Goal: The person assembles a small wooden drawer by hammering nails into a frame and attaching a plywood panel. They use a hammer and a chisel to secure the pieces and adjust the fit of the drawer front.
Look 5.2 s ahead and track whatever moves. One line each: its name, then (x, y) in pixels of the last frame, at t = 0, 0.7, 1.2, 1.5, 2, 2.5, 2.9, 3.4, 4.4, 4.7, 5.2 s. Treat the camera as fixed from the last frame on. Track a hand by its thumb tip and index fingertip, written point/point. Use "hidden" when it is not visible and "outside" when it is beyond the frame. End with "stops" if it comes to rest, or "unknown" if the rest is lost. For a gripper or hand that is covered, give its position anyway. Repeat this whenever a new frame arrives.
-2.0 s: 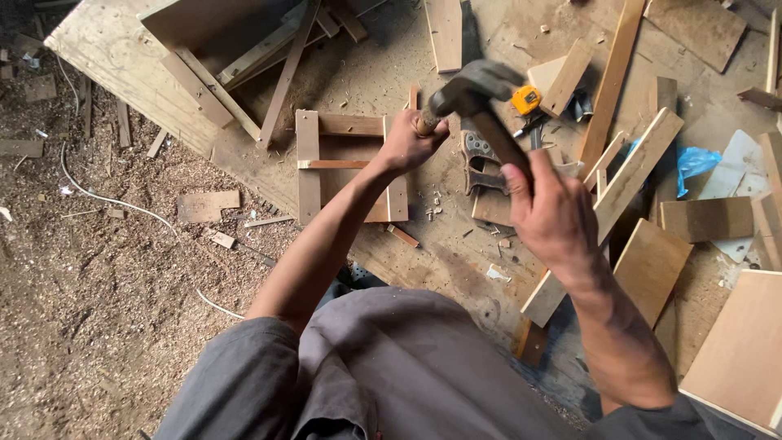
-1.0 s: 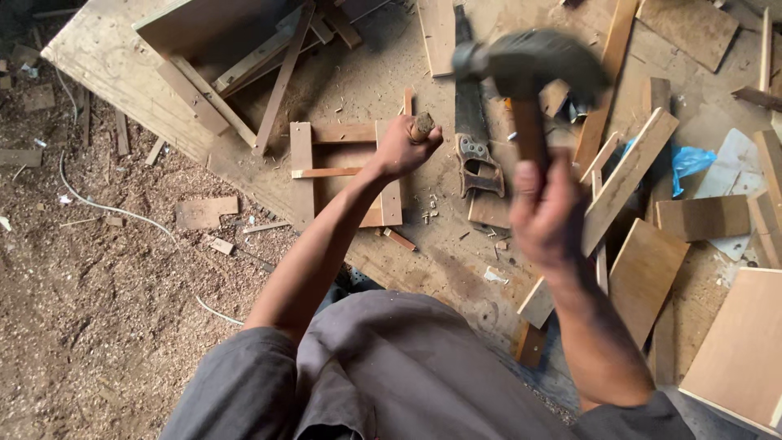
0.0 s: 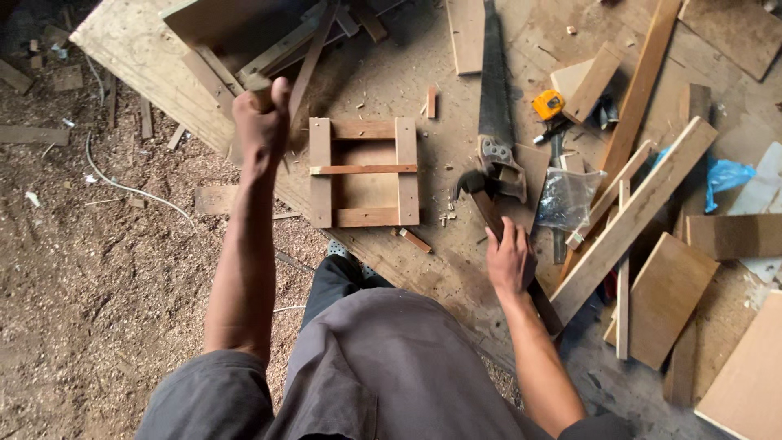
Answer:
claw hammer with wooden handle: (500, 232) (472, 237) (452, 236) stops
chisel with wooden handle: (259, 95) (296, 162) (299, 158) (318, 120) (408, 198) (480, 221) (475, 222) (476, 215) (468, 217) stops
small wooden drawer frame: (364, 171) (364, 171) (364, 171) (364, 171) (364, 171) (360, 158) (358, 153) (356, 136) (342, 135) (328, 137) (337, 154)
short reddish wood strip with pale tip: (415, 241) (415, 241) (415, 241) (415, 241) (415, 241) (415, 241) (415, 241) (415, 241) (395, 236) (345, 235) (416, 242)
left hand: (283, 81)/(286, 117) (322, 171)/(305, 172) (329, 159)/(312, 149) (342, 121)/(331, 114) (372, 250)/(396, 214) (364, 159)/(353, 165) (353, 143)/(359, 148) (314, 144)/(318, 141) (322, 200)/(327, 175) (306, 199)/(314, 173) (304, 213)/(316, 190)
right hand: (489, 228)/(504, 216) (465, 236)/(482, 229) (403, 252)/(422, 236) (394, 230)/(409, 238) (420, 218)/(408, 223) (467, 243)/(479, 243) (463, 241)/(483, 240) (466, 237)/(481, 242) (386, 238)/(392, 232) (343, 234)/(349, 233) (412, 245)/(423, 247)

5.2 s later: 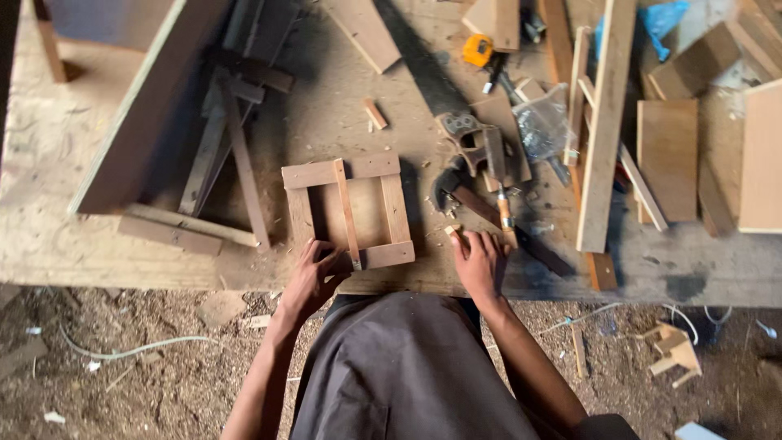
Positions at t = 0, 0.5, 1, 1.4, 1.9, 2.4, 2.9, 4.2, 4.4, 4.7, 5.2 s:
small wooden drawer frame: (348, 213) (374, 213) stops
brown rectangular plywood panel: (667, 161) (667, 161) (667, 161) (667, 161) (667, 161) (667, 161) (667, 158) (677, 115) (570, 128) (456, 191) (410, 216)
short reddish wood strip with pale tip: (461, 238) (453, 242) (445, 241) (445, 241) (445, 241) (445, 241) (445, 241) (445, 241) hidden hidden hidden
left hand: (346, 275)/(340, 249) (360, 280)/(361, 254) (383, 252)/(372, 227) (450, 251)/(448, 223) (476, 248)/(472, 221) (486, 232)/(478, 222) (478, 245)/(485, 224) (490, 232)/(485, 222) (465, 229)/(459, 217) (413, 241)/(403, 230) (346, 246)/(340, 237)
right hand: (454, 240)/(464, 235) (456, 247)/(467, 234) (465, 250)/(473, 236) (480, 245)/(475, 227) (512, 224)/(515, 213) (588, 198)/(597, 186) (582, 196)/(592, 191) (653, 144)/(646, 147) (561, 150)/(550, 148) (459, 195)/(457, 191) (422, 224)/(423, 222)

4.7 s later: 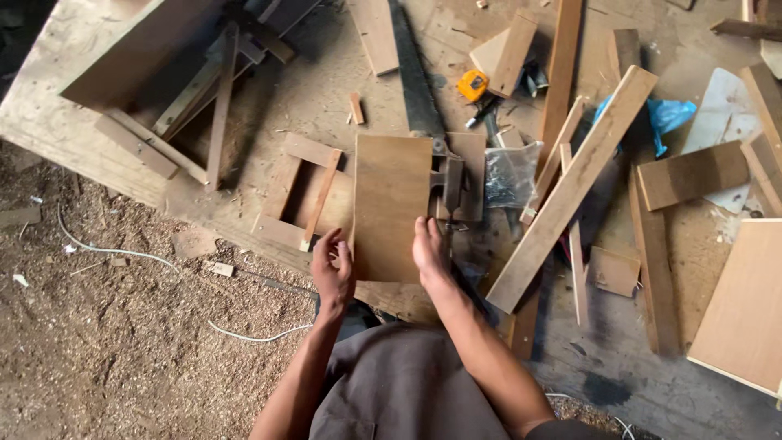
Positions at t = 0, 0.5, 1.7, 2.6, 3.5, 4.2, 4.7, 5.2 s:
small wooden drawer frame: (318, 199) (318, 199) (291, 197) stops
brown rectangular plywood panel: (391, 208) (355, 216) (317, 217) (318, 210) (329, 209) (325, 206) stops
left hand: (344, 242)/(339, 228) (283, 222)/(283, 212) (305, 205)/(305, 204) (312, 207)/(304, 205) (309, 202)/(310, 207) (308, 198)/(309, 203) stops
right hand: (421, 218)/(429, 216) (383, 234)/(389, 233) (373, 230)/(382, 223) (372, 223)/(381, 214) (373, 224)/(389, 216) (370, 220)/(387, 208) (376, 222)/(388, 208) (378, 224)/(382, 223)

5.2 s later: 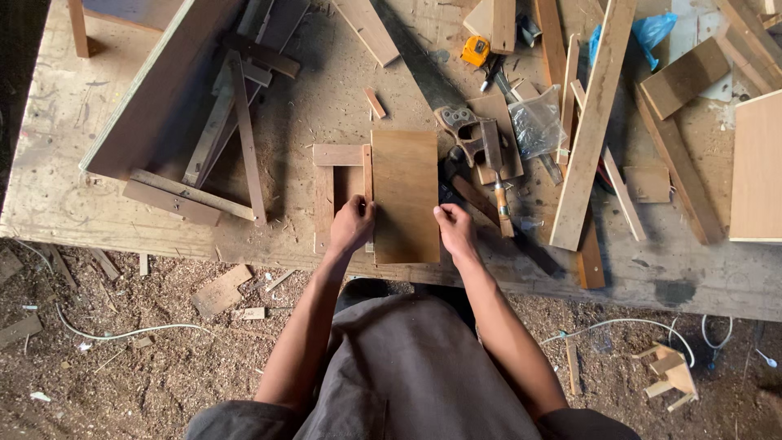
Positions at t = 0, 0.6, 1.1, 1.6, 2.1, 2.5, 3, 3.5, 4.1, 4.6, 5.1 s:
small wooden drawer frame: (365, 199) (367, 200) (366, 200) (368, 198) (368, 197) (368, 197) (368, 197) (369, 200) (406, 184) (386, 191) (365, 194)
brown rectangular plywood panel: (406, 197) (433, 195) (407, 188) (408, 194) (406, 193) (407, 194) (407, 194) (406, 196) (389, 173) (360, 182) (323, 181)
left hand: (372, 201)/(367, 205) (374, 205)/(368, 207) (373, 205)/(367, 204) (370, 202)/(368, 200) (370, 202)/(368, 202) (370, 202)/(368, 203) (375, 204)/(368, 206) (380, 205)/(367, 210) (367, 203)/(381, 201) (361, 211)/(378, 208) (337, 203)/(353, 197)
right hand: (436, 210)/(436, 210) (461, 211)/(460, 208) (436, 216)/(441, 201) (437, 219)/(441, 205) (436, 220)/(441, 205) (437, 222)/(442, 207) (437, 221)/(442, 207) (438, 220)/(439, 209) (417, 207)/(425, 186) (403, 218)/(406, 198) (408, 217)/(410, 199)

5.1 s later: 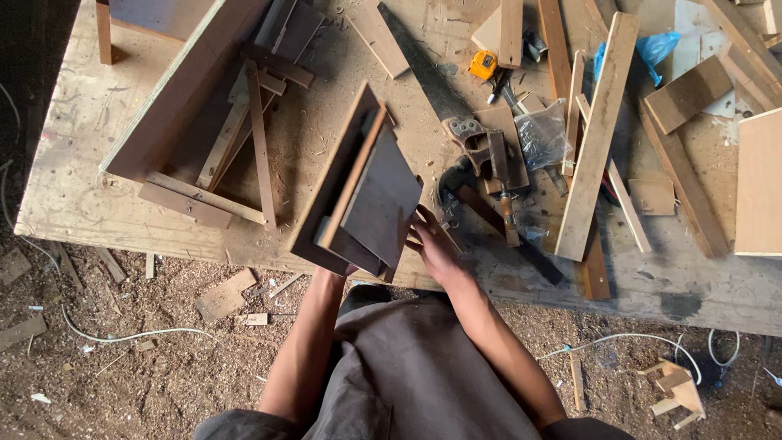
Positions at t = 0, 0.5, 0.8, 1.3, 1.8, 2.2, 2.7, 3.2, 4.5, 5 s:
claw hammer with wooden handle: (494, 221) (494, 221) (494, 221) (494, 221) (494, 221) (494, 221) (494, 221) (494, 221) (504, 214) (495, 204)
small wooden drawer frame: (371, 198) (367, 203) (364, 202) (374, 197) (386, 205) (385, 198) (390, 198) (385, 214) (367, 172) (369, 168)
brown rectangular plywood panel: (332, 183) (321, 189) (314, 193) (316, 200) (304, 206) stops
left hand: (344, 206)/(359, 201) (346, 217)/(361, 213) (353, 209)/(371, 210) (337, 223)/(356, 220) (322, 258)/(344, 242) (321, 230)/(320, 229) (342, 193)/(325, 195) (335, 215)/(333, 237) (396, 235)/(370, 195) (402, 226)/(384, 193)
right hand: (414, 221)/(416, 204) (413, 225)/(407, 225) (416, 221)/(412, 221) (425, 208)/(427, 214) (429, 217)/(426, 217) (434, 212)/(431, 221) (444, 221)/(441, 227) (472, 221)/(464, 222) (489, 215)/(501, 200) (487, 207)/(483, 213)

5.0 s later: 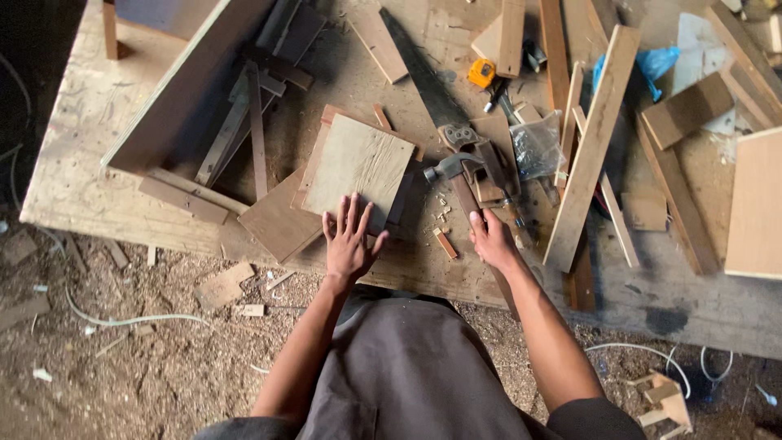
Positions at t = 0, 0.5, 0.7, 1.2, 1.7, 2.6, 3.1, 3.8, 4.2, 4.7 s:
claw hammer with wooden handle: (474, 218) (472, 211) (475, 205) (472, 215) (462, 198) (462, 185) (460, 174) (471, 196) (462, 202) (463, 207)
small wooden drawer frame: (357, 171) (359, 164) (360, 165) (360, 165) (360, 165) (356, 157) (357, 154) (355, 160) stops
brown rectangular plywood panel: (295, 205) (295, 205) (295, 205) (284, 207) (246, 142) (257, 135) stops
left hand: (385, 232)/(369, 197) (377, 219)/(359, 191) (322, 205)/(279, 184) (249, 211)/(263, 235) (236, 191)/(216, 203) (367, 180)/(323, 150) (369, 179)/(322, 148) (369, 184)/(324, 148) stops
right hand: (473, 216)/(469, 222) (458, 206)/(465, 217) (466, 206)/(470, 217) (462, 212)/(461, 222) (453, 195)/(456, 206) (449, 180)/(461, 190) (454, 177)/(462, 192) (462, 196)/(467, 195) (453, 199)/(459, 199) (445, 202)/(453, 196)

